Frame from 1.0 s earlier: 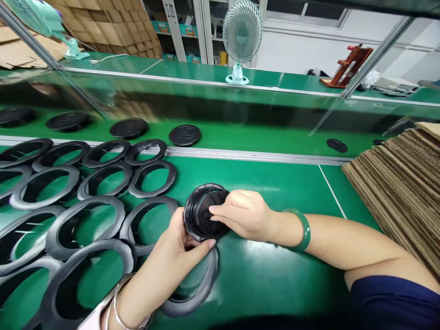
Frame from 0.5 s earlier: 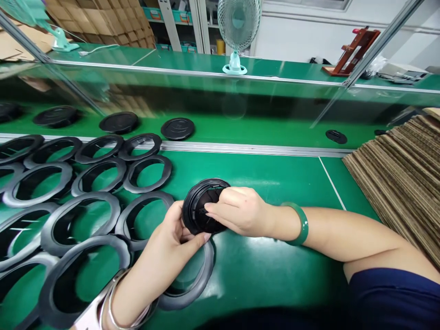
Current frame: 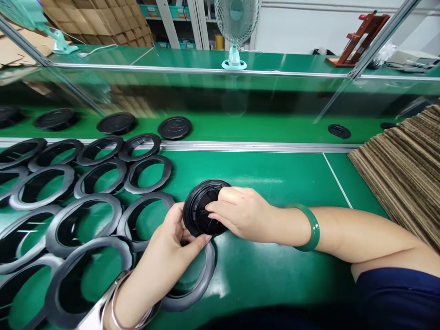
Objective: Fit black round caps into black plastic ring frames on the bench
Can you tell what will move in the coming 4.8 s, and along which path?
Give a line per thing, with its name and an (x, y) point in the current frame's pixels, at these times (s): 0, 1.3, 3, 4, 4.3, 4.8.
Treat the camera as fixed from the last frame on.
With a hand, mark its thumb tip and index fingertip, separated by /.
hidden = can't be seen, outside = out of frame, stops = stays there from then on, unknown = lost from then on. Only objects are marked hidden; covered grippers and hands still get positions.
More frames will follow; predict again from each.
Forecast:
black plastic ring frame: (207, 209) (199, 222) (230, 127) stops
black round cap: (210, 209) (200, 221) (230, 126) stops
black plastic ring frame: (186, 273) (186, 273) hidden (207, 199) stops
black round cap: (339, 131) (339, 131) (322, 125) (201, 189) (202, 192) (205, 198)
left hand: (211, 230)/(199, 212) (198, 220)/(195, 210) unknown
right hand: (213, 212)/(210, 210) (204, 226)/(203, 197) (312, 124)/(318, 117) (208, 183)/(205, 186) (212, 191)/(209, 193) (210, 202)/(214, 206)

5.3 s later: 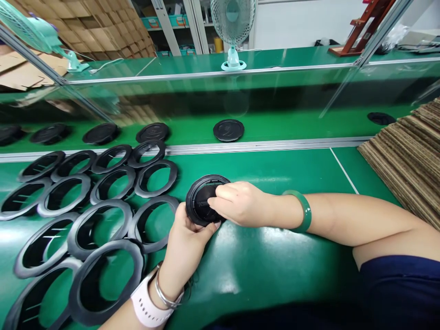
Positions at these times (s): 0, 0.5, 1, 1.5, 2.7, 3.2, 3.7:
right hand: (215, 204)/(219, 208) (217, 205)/(217, 206) (217, 206)/(215, 206) (213, 206)/(205, 202) (218, 205)/(202, 195) (216, 206)/(202, 197) (212, 187)/(207, 169)

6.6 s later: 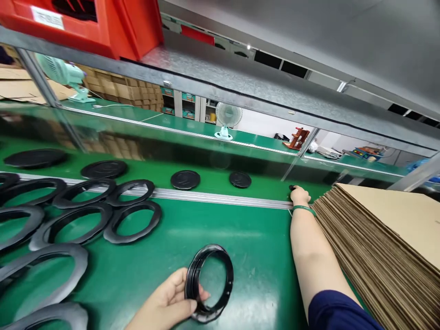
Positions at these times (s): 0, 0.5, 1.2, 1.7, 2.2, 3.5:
black plastic ring frame: hidden (196, 280) (191, 254) (192, 255) (194, 255) (196, 254)
black round cap: (294, 189) (287, 193) (201, 252) (200, 252) stops
right hand: (290, 189)/(293, 189) (286, 190)/(291, 192) (203, 246)/(198, 247) (201, 259)/(196, 257) (199, 258)/(195, 259) (205, 241)/(204, 221)

